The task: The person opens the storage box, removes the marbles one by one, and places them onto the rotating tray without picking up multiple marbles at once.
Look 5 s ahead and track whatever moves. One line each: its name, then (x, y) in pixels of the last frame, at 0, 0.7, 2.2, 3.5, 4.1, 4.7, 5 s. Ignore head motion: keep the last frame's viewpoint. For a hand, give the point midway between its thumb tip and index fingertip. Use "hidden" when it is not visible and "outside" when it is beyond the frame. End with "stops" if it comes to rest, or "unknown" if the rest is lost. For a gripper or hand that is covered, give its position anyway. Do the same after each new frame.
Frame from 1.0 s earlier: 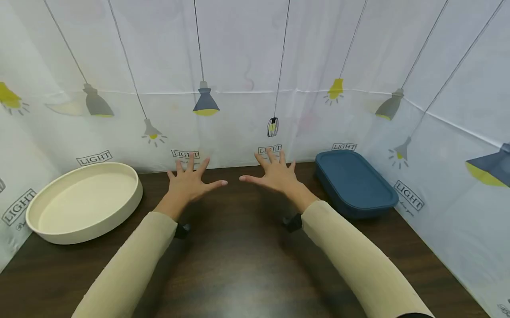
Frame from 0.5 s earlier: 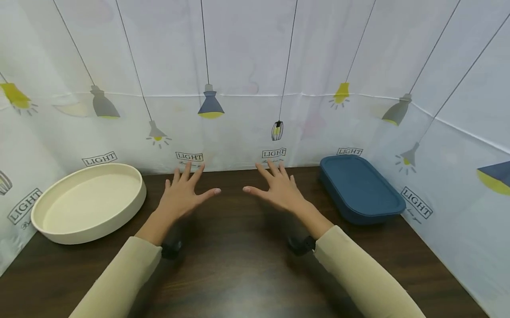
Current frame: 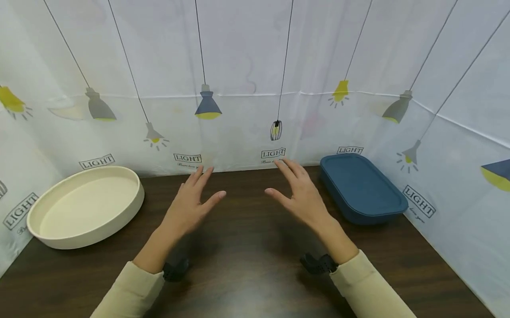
blue storage box: (362, 196) (362, 196) (352, 196) (306, 194) (280, 195) (255, 198) (246, 199)
blue box lid: (363, 185) (363, 185) (352, 183) (307, 183) (280, 185) (256, 188) (247, 188)
left hand: (226, 178) (276, 167) (324, 184) (290, 183) (261, 186) (238, 189) (228, 190)
right hand: (275, 174) (343, 155) (388, 180) (339, 181) (312, 185) (290, 187) (281, 187)

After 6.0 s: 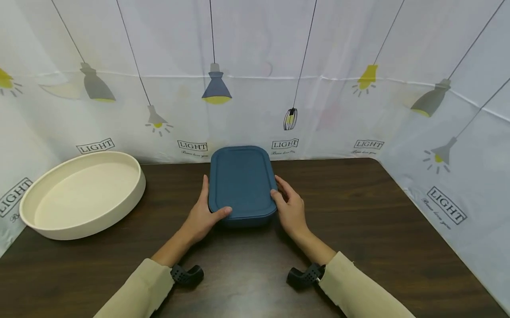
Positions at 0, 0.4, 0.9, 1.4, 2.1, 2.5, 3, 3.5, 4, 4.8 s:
blue box lid: (242, 182) (242, 182) (244, 181) (245, 180) (245, 178) (246, 177) (247, 170) (263, 154) (297, 165) (308, 178)
left hand: (226, 187) (230, 193) (230, 196) (233, 195) (234, 194) (233, 194) (227, 186) stops
right hand: (279, 181) (271, 185) (257, 211) (256, 212) (257, 215) (258, 211) (261, 201) (283, 187) (330, 175) (339, 186)

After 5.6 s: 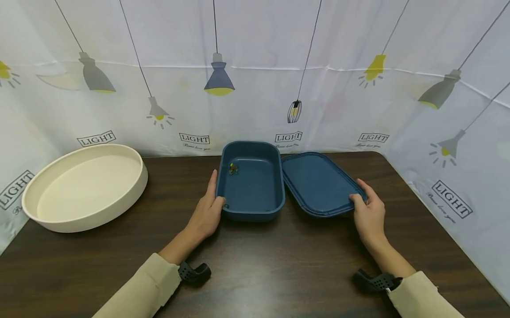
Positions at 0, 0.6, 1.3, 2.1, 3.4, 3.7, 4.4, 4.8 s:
blue box lid: (321, 184) (322, 187) (327, 191) (335, 187) stops
round cream rotating tray: (85, 187) (85, 187) (85, 187) (85, 187) (85, 187) (85, 188) (89, 188) (105, 187)
right hand: (360, 185) (363, 191) (370, 197) (363, 180) (291, 180) (291, 182) (294, 178) (296, 177)

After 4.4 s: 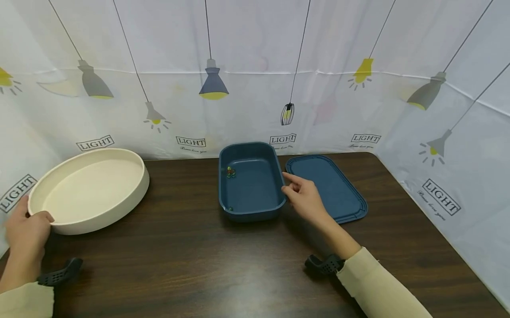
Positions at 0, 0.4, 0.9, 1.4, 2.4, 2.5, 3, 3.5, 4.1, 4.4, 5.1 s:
blue storage box: (252, 182) (253, 182) (255, 182) (257, 182) (261, 183) stops
round cream rotating tray: (88, 191) (104, 190) (117, 188) (131, 189) (144, 189) (146, 189) (154, 187) (160, 187) stops
left hand: (45, 206) (61, 203) (75, 199) (93, 195) (106, 193) (108, 192) (119, 188) (124, 190) (124, 188) (125, 179) (126, 184)
right hand: (287, 178) (289, 177) (291, 176) (293, 176) (300, 176) (300, 177) (298, 180) (297, 181) stops

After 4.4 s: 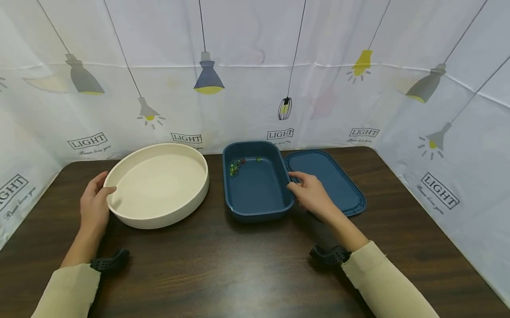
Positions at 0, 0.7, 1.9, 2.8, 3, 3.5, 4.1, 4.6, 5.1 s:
small glass marble: hidden hidden hidden hidden hidden hidden hidden (230, 164) (200, 162)
right hand: (293, 178) (292, 178) (254, 142) (245, 157) (245, 159) (243, 164) (243, 167) (241, 162) (213, 159)

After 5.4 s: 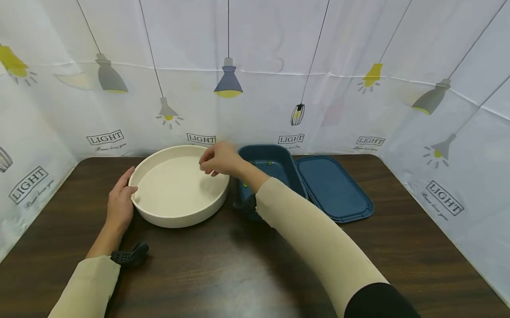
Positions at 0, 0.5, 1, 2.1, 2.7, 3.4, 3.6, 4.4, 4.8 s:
small glass marble: (201, 168) (189, 185) (190, 188) (183, 209) stops
small glass marble: hidden hidden hidden hidden hidden (249, 170) (240, 163) (192, 182) (192, 183)
right hand: (208, 168) (198, 185) (201, 189) (254, 161) (256, 172) (255, 169) (247, 163) (202, 180) (201, 180)

